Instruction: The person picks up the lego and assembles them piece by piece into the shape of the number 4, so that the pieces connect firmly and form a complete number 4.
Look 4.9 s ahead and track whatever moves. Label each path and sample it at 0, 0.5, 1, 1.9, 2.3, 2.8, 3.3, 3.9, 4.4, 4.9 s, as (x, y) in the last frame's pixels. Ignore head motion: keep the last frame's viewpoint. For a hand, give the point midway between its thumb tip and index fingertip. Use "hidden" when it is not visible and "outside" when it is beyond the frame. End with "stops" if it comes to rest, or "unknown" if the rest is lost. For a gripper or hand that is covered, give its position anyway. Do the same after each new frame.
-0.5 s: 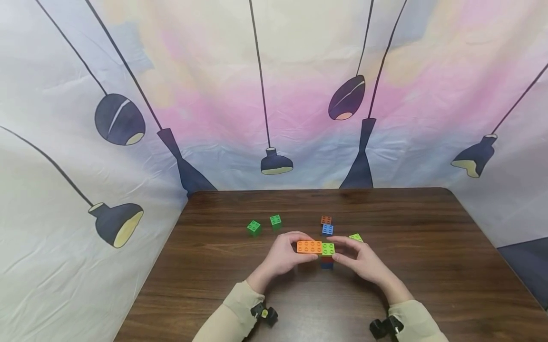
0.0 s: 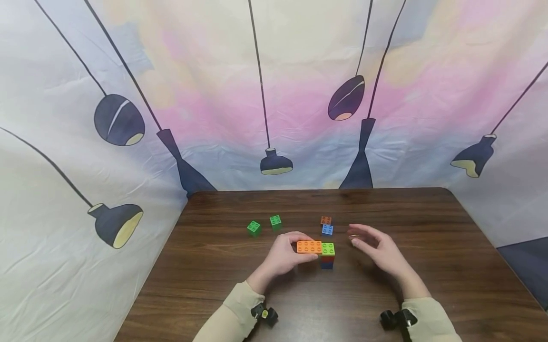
lime green lego brick: (356, 239) (356, 239) (356, 239) (356, 243) (357, 244) (345, 234) (331, 243) (328, 247) stops
right hand: (345, 235) (356, 232) (355, 240) (350, 243) (351, 245) (338, 237) (324, 245) (320, 248) stops

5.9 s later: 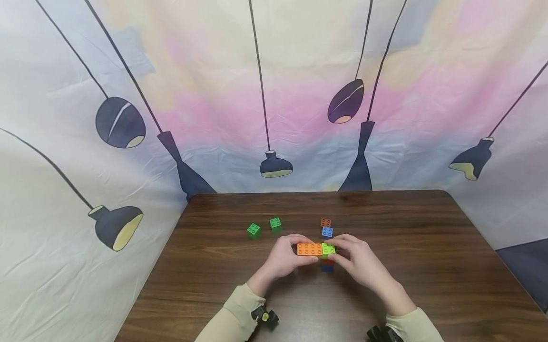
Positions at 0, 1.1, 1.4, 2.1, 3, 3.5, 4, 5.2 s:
left hand: (310, 254) (309, 253) (310, 253) (311, 254) (310, 254) (310, 254) (311, 253) (279, 240)

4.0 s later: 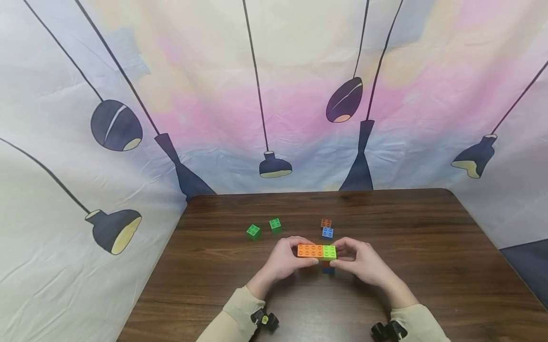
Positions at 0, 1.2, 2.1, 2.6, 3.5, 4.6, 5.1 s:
green lego brick: (253, 231) (253, 231) (253, 230) (253, 230) (252, 230) (294, 242) (294, 243)
left hand: (310, 255) (278, 241) (248, 231) (248, 233) (248, 232) (292, 245) (292, 246)

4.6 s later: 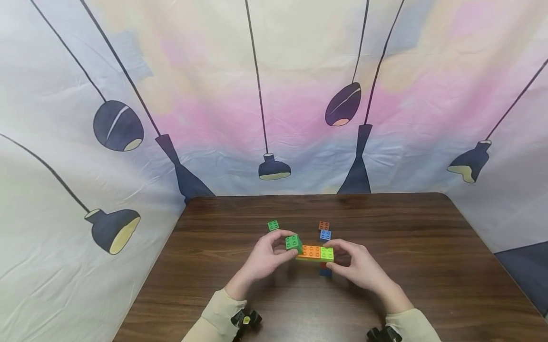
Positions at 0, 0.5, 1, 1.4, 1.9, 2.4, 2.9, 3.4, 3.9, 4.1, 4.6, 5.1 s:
green lego brick: (293, 243) (293, 244) (295, 245) (293, 243) (301, 246) stops
left hand: (290, 246) (291, 247) (292, 248) (292, 246) (299, 249) stops

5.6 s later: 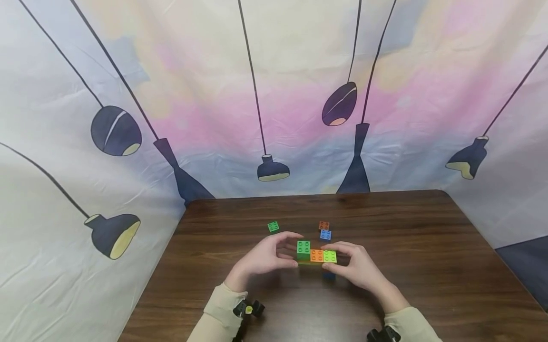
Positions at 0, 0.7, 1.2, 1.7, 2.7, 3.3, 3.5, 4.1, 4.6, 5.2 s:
multicolored lego assembly: (318, 259) (318, 259) (318, 260) (303, 264) (299, 263) (300, 262) (304, 262) (316, 259) stops
lime green lego brick: (330, 256) (330, 256) (330, 256) (302, 258) (301, 258) (306, 257) (311, 257) (328, 257) stops
green lego brick: (304, 249) (303, 249) (304, 249) (279, 262) (278, 261) (280, 258) (284, 257) (301, 248) stops
left hand: (294, 252) (265, 228) (267, 227) (268, 227) (268, 227) (268, 227) (268, 227) (269, 228) (268, 229) (277, 222)
right hand: (315, 258) (316, 258) (317, 259) (321, 261) (292, 259) (297, 259) (305, 259) (319, 261) stops

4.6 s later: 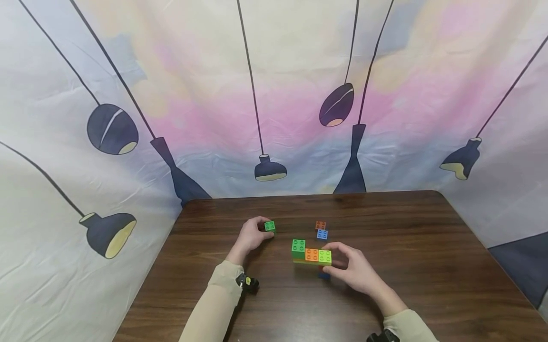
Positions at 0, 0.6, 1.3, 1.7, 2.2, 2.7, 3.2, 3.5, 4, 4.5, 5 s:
green lego brick: (270, 227) (279, 220) (313, 235) (321, 242) (323, 247) (325, 248) (327, 249) (326, 250) (327, 250) (327, 250) (332, 252)
left hand: (265, 229) (274, 221) (309, 237) (317, 245) (318, 250) (320, 252) (321, 253) (321, 255) (321, 256) (322, 255) (300, 225)

